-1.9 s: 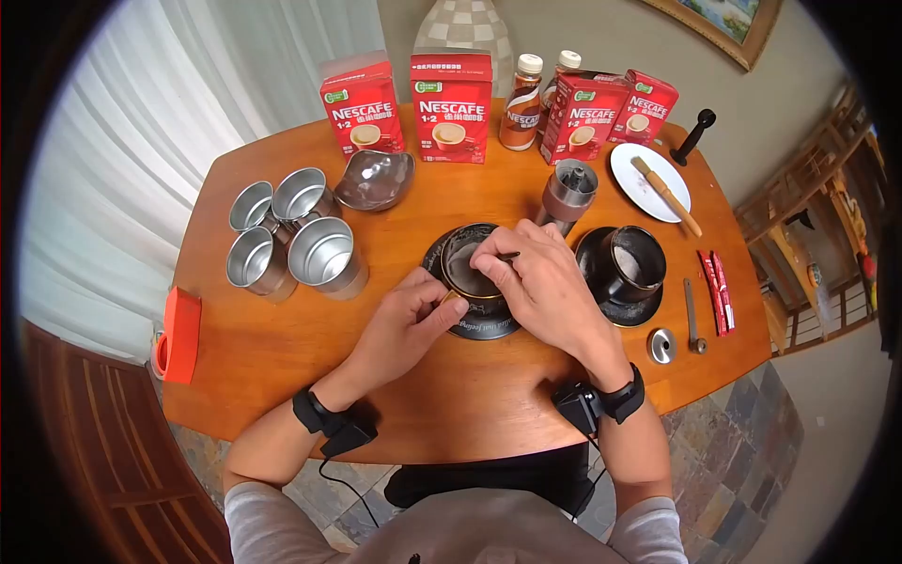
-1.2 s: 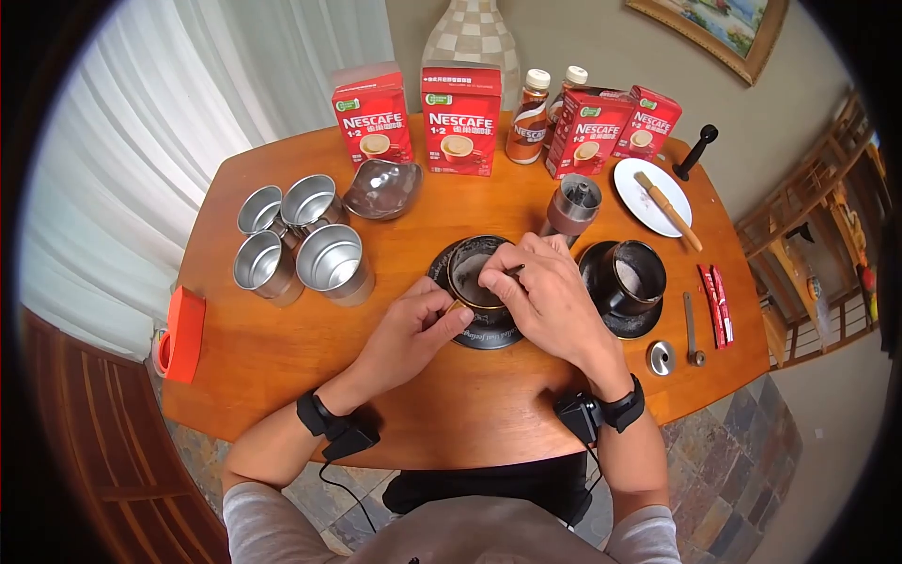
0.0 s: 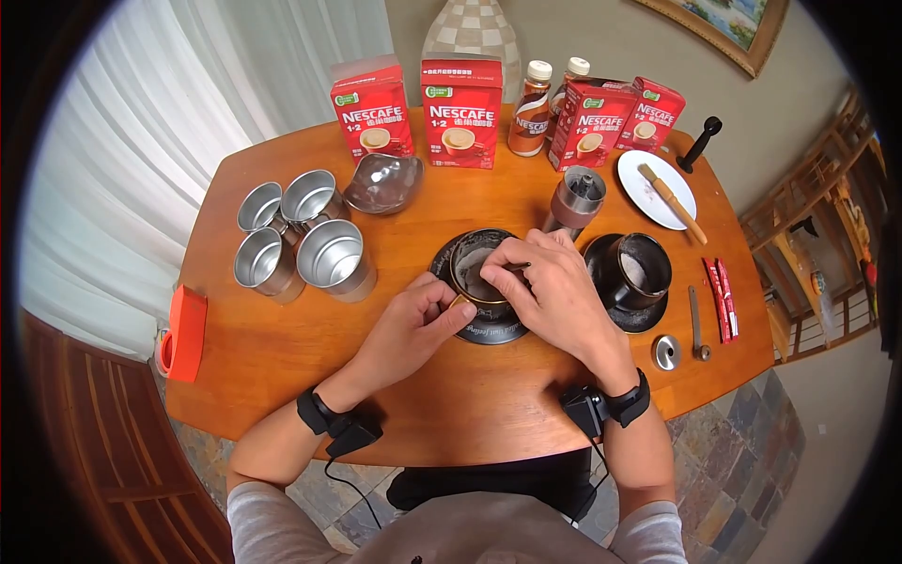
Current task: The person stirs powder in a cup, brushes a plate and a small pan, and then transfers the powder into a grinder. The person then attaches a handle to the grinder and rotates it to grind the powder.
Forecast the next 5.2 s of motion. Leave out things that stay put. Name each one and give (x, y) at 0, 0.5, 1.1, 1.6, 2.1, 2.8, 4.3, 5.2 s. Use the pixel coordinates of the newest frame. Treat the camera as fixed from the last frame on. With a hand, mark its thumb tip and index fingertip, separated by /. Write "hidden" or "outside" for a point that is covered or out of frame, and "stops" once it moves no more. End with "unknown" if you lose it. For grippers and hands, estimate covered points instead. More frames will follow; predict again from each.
right hand: (491, 276)/(499, 272) (488, 278)/(499, 277) (490, 272)/(499, 272) (494, 267)/(502, 266) (494, 272)/(500, 267) (501, 261)/(505, 257) stops

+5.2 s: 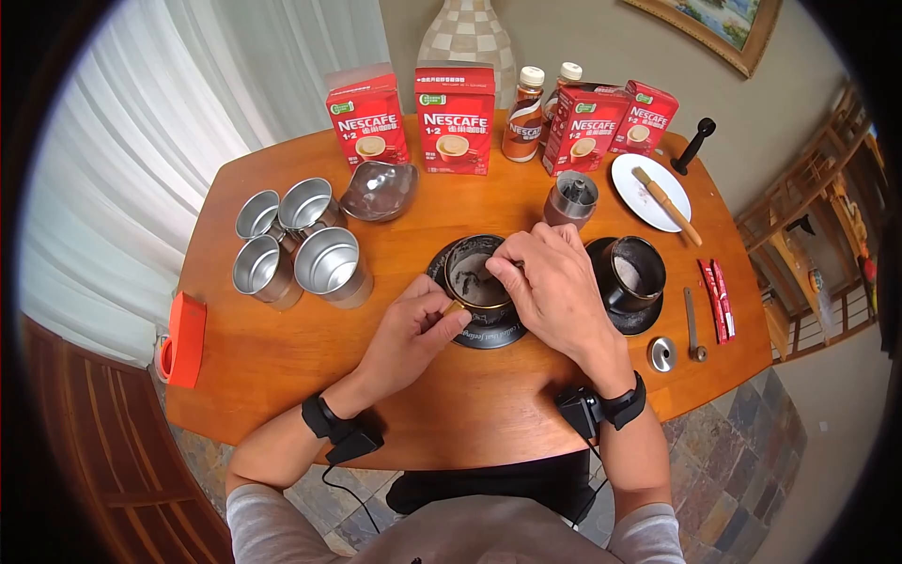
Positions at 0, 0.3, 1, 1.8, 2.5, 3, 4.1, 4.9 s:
small metal spoon: (488, 275) (501, 277) (506, 263) (510, 264) (511, 264) (511, 266) (506, 269) (498, 278)
right hand: (492, 267)/(505, 266) (483, 282)/(496, 277) (492, 267)/(500, 263) (491, 267)/(498, 267) (489, 269)/(498, 267) (490, 268)/(497, 268) (487, 273)/(494, 270) (479, 283)/(487, 278)

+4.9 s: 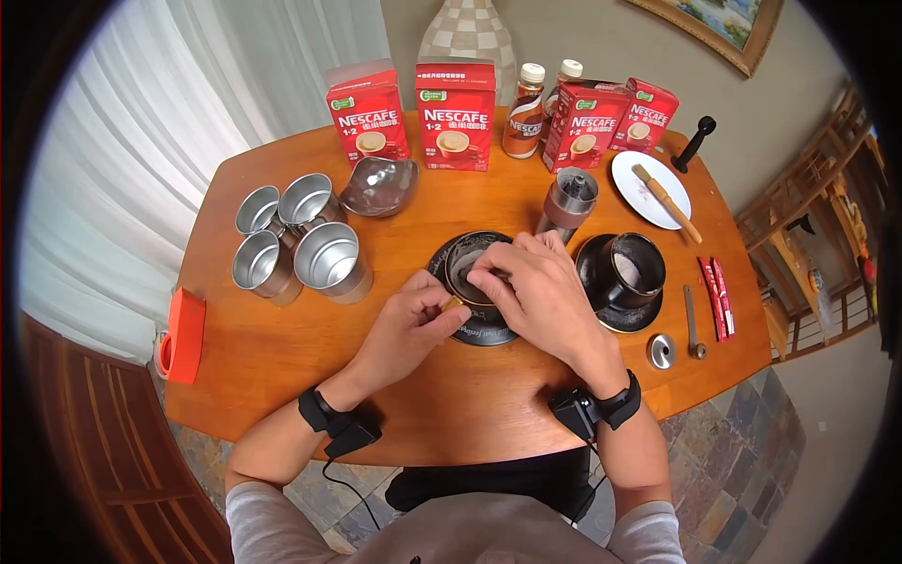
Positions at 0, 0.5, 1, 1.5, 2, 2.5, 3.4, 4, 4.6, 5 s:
small metal spoon: (498, 274) (511, 261) (508, 262) (510, 259) (515, 260) (514, 260) (499, 274) (502, 269) stops
right hand: (479, 278)/(487, 273) (490, 263)/(497, 264) (489, 267)/(496, 267) (491, 264)/(497, 266) (493, 263)/(501, 266) (491, 265)/(499, 267) (480, 280)/(487, 276) (484, 274)/(492, 273) stops

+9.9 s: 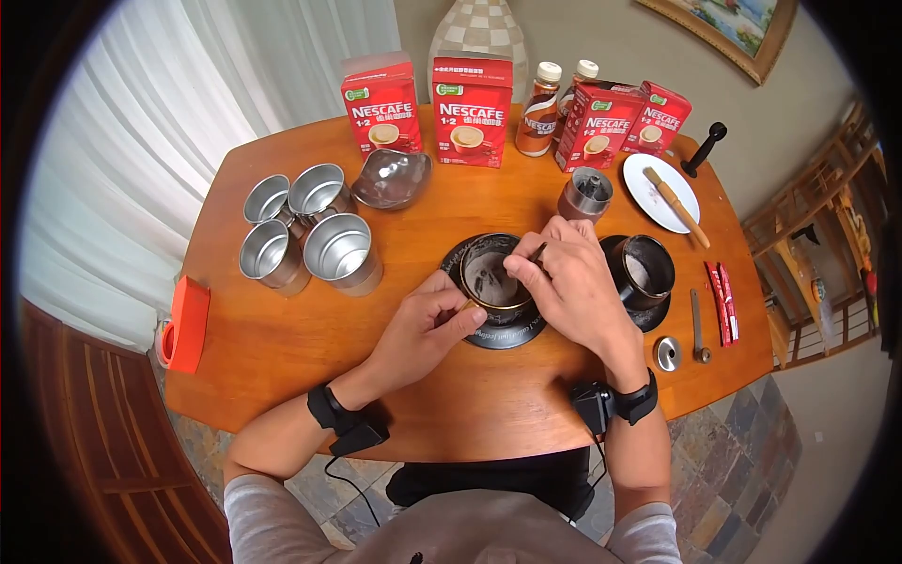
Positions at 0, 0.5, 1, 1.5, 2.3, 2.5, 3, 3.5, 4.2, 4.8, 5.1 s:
small metal spoon: (533, 258) (524, 260) (502, 264) (508, 283) (522, 292) (605, 252) (664, 273) (656, 249) (653, 238) (655, 272) (653, 272)
left hand: (478, 316)/(466, 327) (480, 316)/(467, 326) (484, 316)/(466, 325) (482, 314)/(464, 325) (473, 304)/(462, 323) (475, 290)/(463, 310) (478, 290)/(463, 285) (615, 323)/(605, 294) (604, 316)/(591, 305) (604, 322)/(584, 314) (604, 324)/(585, 314)
right hand: (514, 260)/(520, 259) (512, 261)/(523, 261) (492, 268)/(498, 267) (517, 266)/(521, 263) (535, 293)/(541, 288) (626, 260)/(622, 256) (676, 263)/(670, 267) (662, 226)/(662, 233) (649, 241)/(648, 241) (646, 270)/(649, 266) (642, 271)/(643, 266)

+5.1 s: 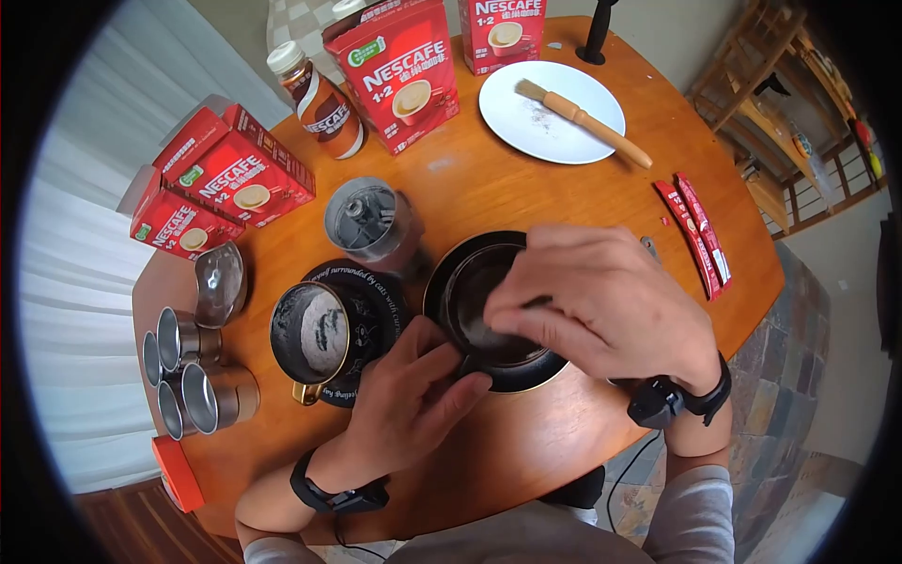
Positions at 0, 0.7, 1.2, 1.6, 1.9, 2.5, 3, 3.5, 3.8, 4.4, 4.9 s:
small metal spoon: (528, 305) (517, 292) (522, 272) (521, 293) (506, 309) (507, 287) (505, 293) (515, 276) (513, 270) (512, 276) (520, 267)
right hand: (506, 313)/(507, 301) (497, 308)/(497, 299) (504, 292)/(508, 283) (499, 302)/(504, 291) (486, 318)/(488, 303) (483, 309)/(482, 302) (482, 312)/(482, 303) (494, 296)/(498, 284) (489, 286)/(498, 276) (484, 296)/(491, 283) (486, 286)/(502, 275)

